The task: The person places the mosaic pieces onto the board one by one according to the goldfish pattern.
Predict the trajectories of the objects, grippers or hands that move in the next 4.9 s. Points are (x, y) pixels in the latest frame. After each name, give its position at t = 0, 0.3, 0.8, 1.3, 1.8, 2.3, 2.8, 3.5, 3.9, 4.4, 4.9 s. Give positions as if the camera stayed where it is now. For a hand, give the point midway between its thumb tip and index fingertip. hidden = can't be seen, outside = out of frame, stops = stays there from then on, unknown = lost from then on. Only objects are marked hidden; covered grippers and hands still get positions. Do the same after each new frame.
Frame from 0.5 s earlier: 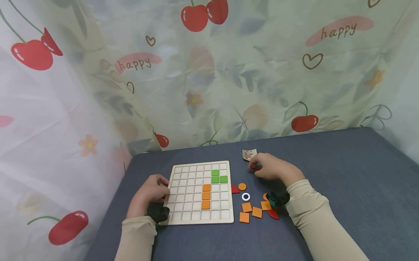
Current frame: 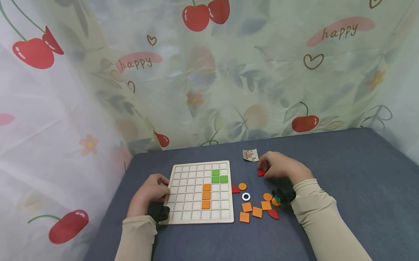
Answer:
red quarter-circle tile: (261, 173) (260, 174) (247, 174) (233, 185) (224, 193) (215, 203) stops
right hand: (259, 172) (258, 173) (246, 173) (233, 183) (224, 192) (215, 201) (217, 200) (214, 202) (216, 202) (219, 189) (233, 177)

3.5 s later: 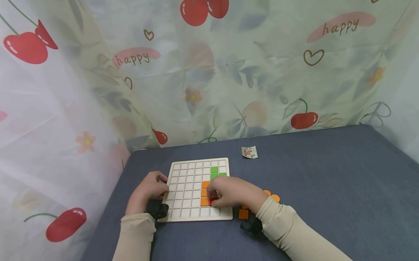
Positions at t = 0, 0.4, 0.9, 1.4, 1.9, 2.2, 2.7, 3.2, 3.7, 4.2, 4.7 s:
orange square tile: (265, 203) (265, 203) (265, 203) (265, 203) (265, 203) (265, 203) (265, 202) (263, 201) (255, 195) (210, 184) (198, 183)
right hand: (213, 200) (215, 199) (218, 186) (232, 174) (251, 190) (261, 193) (260, 203) (259, 201) (250, 195) (208, 185) (195, 182)

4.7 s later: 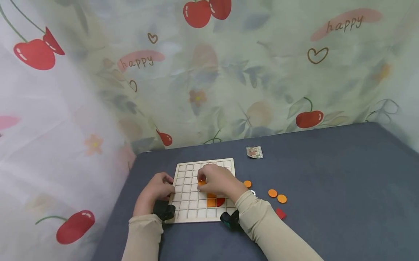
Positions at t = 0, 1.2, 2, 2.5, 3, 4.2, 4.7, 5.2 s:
orange square tile: (261, 209) (261, 209) (261, 209) (262, 211) (261, 213) (238, 206) (208, 191) (201, 193)
right hand: (200, 183) (196, 177) (256, 207) (259, 211) (259, 211) (238, 206) (210, 193) (201, 193)

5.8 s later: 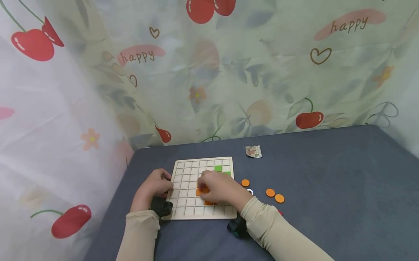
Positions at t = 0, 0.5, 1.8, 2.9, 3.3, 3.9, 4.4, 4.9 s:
orange square tile: hidden hidden hidden (249, 205) (249, 204) (249, 204) (249, 202) (241, 200)
right hand: (202, 192) (202, 191) (213, 193) (250, 205) (250, 205) (250, 204) (251, 202) (244, 201)

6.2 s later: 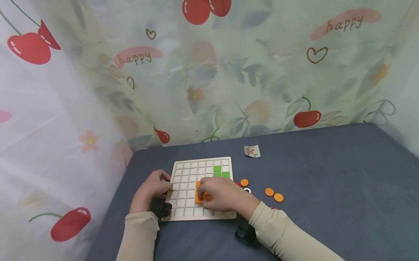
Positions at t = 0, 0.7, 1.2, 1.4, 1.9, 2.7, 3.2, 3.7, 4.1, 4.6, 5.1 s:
right hand: (203, 199) (204, 201) (203, 202) (203, 202) (202, 202) (218, 202) (244, 201) (263, 194) (268, 192) (269, 194) (271, 200)

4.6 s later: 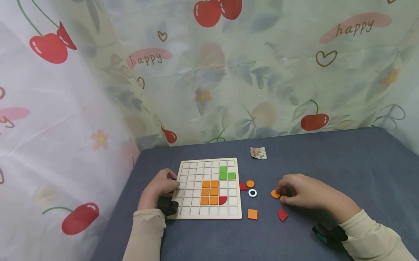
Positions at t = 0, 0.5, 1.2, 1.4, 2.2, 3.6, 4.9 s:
red quarter-circle tile: (283, 215) (283, 215) (280, 214) (276, 212) (273, 209) (195, 196) (196, 199)
right hand: (275, 196) (277, 202) (276, 214) (272, 212) (271, 209) (194, 196) (196, 200)

